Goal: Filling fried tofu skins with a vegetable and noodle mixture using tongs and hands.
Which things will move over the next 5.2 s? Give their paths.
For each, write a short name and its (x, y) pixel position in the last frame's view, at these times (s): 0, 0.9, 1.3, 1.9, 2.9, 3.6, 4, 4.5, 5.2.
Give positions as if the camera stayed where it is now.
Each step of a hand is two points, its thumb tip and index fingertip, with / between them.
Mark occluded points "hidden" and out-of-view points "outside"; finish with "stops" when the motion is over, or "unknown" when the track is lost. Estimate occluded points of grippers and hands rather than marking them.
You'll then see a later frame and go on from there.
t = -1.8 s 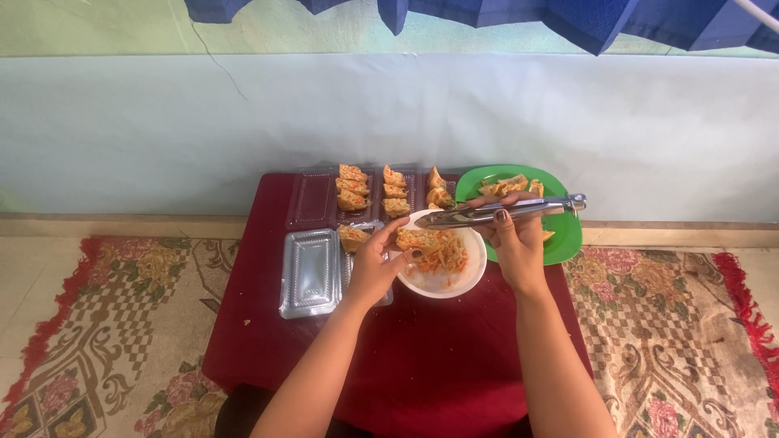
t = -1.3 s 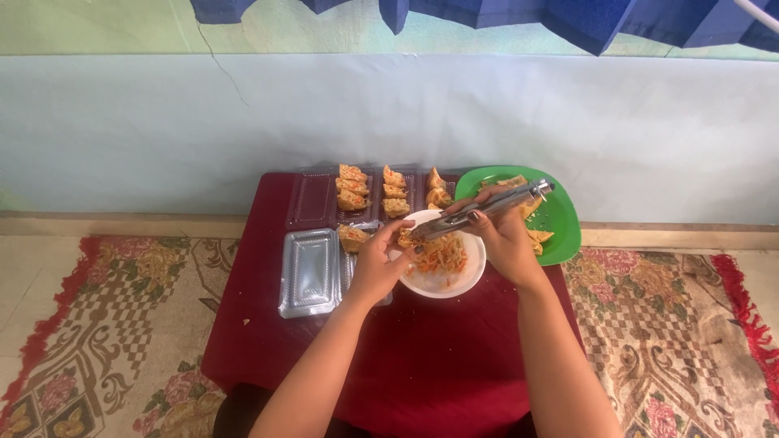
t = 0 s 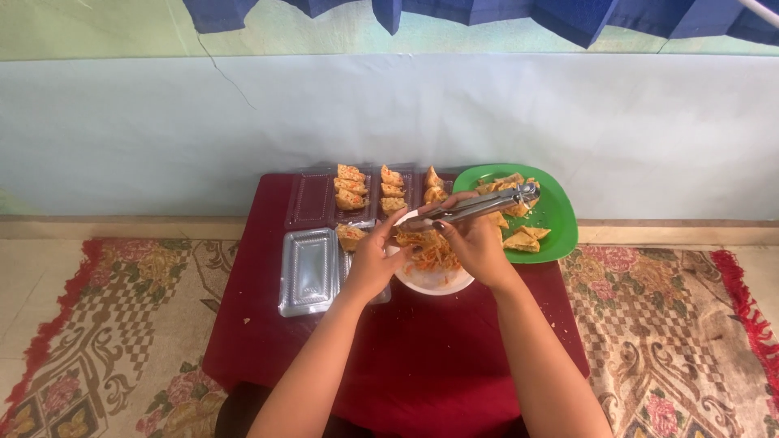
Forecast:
metal tongs: (472, 208) (483, 212) (499, 208) (494, 206) (491, 207) (488, 211) (479, 212) (491, 213) (498, 211)
right hand: (433, 221)/(444, 205) (444, 224)/(455, 210) (464, 219)/(472, 205) (461, 217)/(468, 204) (451, 217)/(461, 205) (451, 224)/(462, 210) (438, 226)/(449, 211) (453, 221)/(464, 210) (459, 216)/(472, 205)

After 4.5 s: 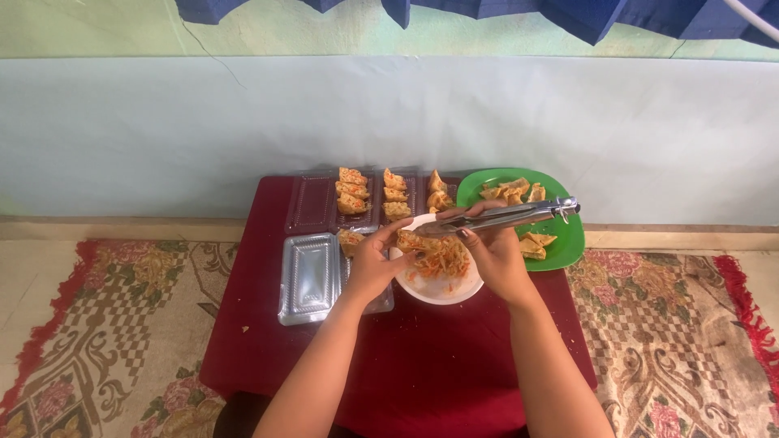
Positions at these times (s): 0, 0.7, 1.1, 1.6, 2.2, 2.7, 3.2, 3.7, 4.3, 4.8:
metal tongs: (497, 219) (504, 217) (493, 220) (496, 218) (511, 209) (497, 209) (504, 210) (495, 210) (489, 214) (485, 217)
right hand: (458, 227)/(469, 215) (465, 221)/(478, 211) (453, 230)/(466, 218) (461, 228)/(471, 216) (492, 208)/(497, 198) (478, 215)/(482, 204) (483, 211)/(491, 200) (470, 215)/(479, 205) (457, 224)/(468, 213) (454, 225)/(465, 213)

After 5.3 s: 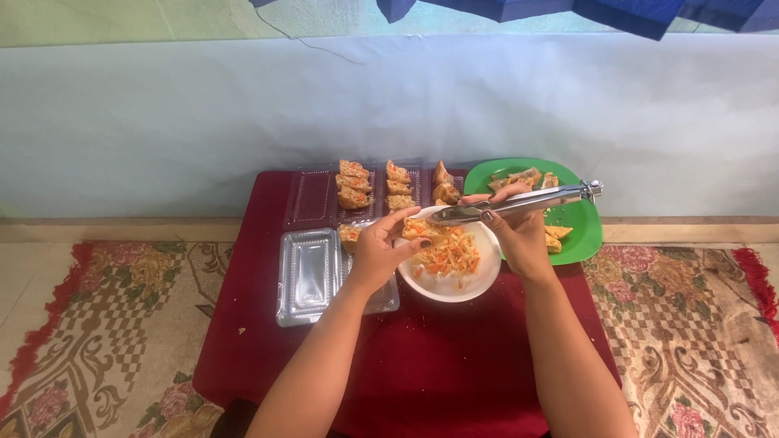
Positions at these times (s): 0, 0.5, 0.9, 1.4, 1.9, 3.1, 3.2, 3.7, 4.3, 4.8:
metal tongs: (515, 203) (509, 206) (528, 195) (484, 210) (506, 208) (520, 206) (522, 205) (517, 204) (513, 204) (507, 207)
stuffed fried tofu skin: (420, 230) (417, 230) (415, 220) (411, 217) (415, 219) (418, 230) (419, 230) (419, 232) (422, 235) (425, 237)
left hand: (430, 249)/(419, 209) (431, 248)/(421, 213) (420, 236)/(404, 201) (418, 233)/(401, 201) (420, 233)/(403, 195) (425, 250)/(416, 207) (424, 250)/(416, 208) (424, 252)/(416, 208) (429, 255)/(422, 212) (432, 257)/(428, 215)
right hand: (482, 208)/(495, 198) (474, 216)/(488, 204) (486, 202)/(504, 190) (450, 226)/(461, 214) (469, 222)/(481, 208) (484, 217)/(500, 200) (486, 213)/(503, 197) (485, 207)/(498, 196) (484, 208)/(494, 200) (480, 210)/(492, 203)

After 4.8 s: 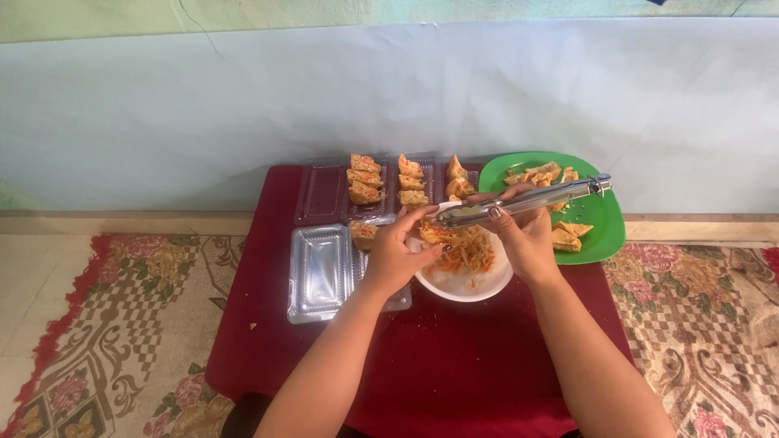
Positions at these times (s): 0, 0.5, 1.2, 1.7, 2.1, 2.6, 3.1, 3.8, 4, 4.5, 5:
metal tongs: (523, 202) (531, 203) (517, 204) (495, 219) (491, 220) (520, 206) (520, 207) (524, 206) (524, 206) (525, 214) (536, 210)
stuffed fried tofu skin: (436, 232) (436, 229) (425, 217) (423, 213) (419, 207) (422, 210) (422, 212) (435, 228) (435, 228) (429, 225) (426, 222)
left hand: (443, 253)/(439, 210) (442, 252)/(438, 209) (426, 238)/(416, 191) (424, 234)/(412, 189) (418, 228)/(406, 186) (426, 224)/(409, 186) (423, 231)/(409, 186) (438, 245)/(436, 205) (440, 244)/(436, 204) (437, 242)/(432, 203) (431, 239)/(424, 199)
right hand: (494, 205)/(507, 198) (489, 205)/(506, 194) (480, 224)/(490, 207) (464, 238)/(465, 218) (462, 241)/(468, 223) (485, 219)/(493, 205) (477, 229)/(486, 214) (487, 212)/(508, 197) (489, 215)/(509, 199) (487, 224)/(508, 206) (493, 219)/(516, 206)

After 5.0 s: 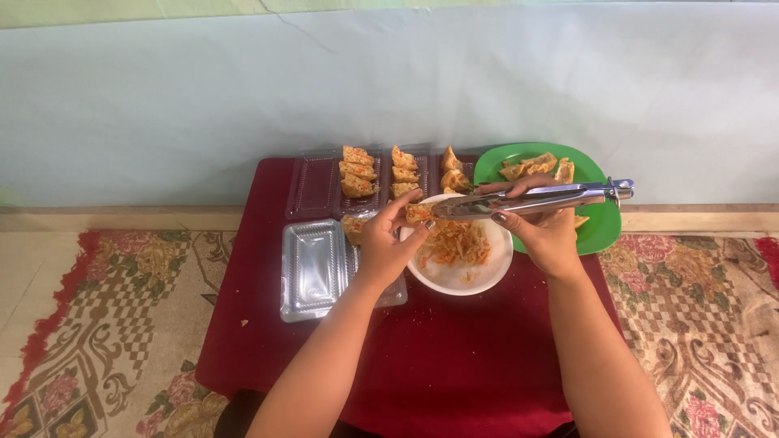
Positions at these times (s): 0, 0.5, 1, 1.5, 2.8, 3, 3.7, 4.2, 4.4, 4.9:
metal tongs: (532, 201) (551, 186) (486, 213) (488, 210) (524, 201) stops
right hand: (488, 211)/(512, 197) (512, 187)/(534, 179) (451, 233)/(460, 217) (457, 227)/(465, 213) (484, 209)/(510, 195) (483, 209)/(508, 195) (483, 208)/(507, 197) (487, 209)/(508, 197) (487, 205)/(509, 192) (487, 206)/(512, 189)

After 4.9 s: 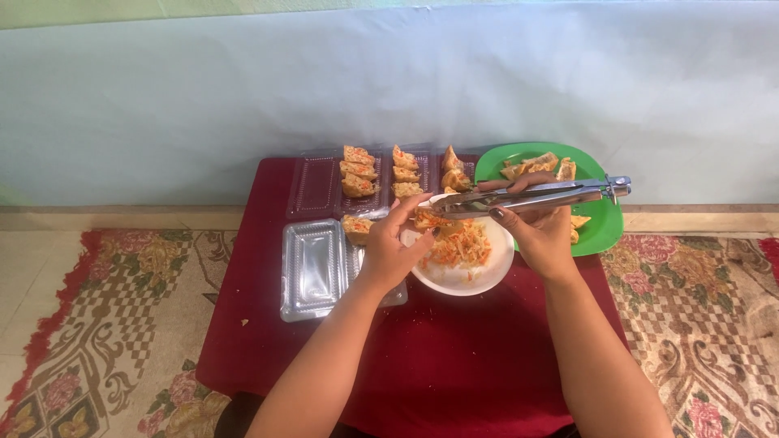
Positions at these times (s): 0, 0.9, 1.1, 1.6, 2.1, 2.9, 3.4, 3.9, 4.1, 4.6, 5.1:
metal tongs: (529, 198) (536, 190) (522, 193) (523, 193) (516, 197) (509, 201) (515, 195) (529, 195) (493, 209) (493, 213) (551, 183)
stuffed fried tofu skin: (430, 220) (435, 217) (428, 219) (428, 219) (429, 221) (429, 229) (429, 225) (408, 201) (416, 205) stops
left hand: (430, 237)/(430, 198) (437, 237)/(429, 196) (436, 238)/(427, 197) (436, 238)/(428, 195) (436, 242)/(428, 195) (439, 249)/(431, 205) (438, 245)/(428, 200) (418, 219)/(391, 177) (422, 226)/(401, 179) stops
right hand: (489, 207)/(514, 190) (515, 188)/(530, 180) (502, 192)/(514, 185) (498, 192)/(514, 187) (488, 196)/(504, 190) (479, 203)/(495, 195) (486, 198)/(502, 189) (487, 208)/(508, 194) (466, 235)/(476, 216) (464, 239)/(470, 223) (527, 183)/(547, 176)

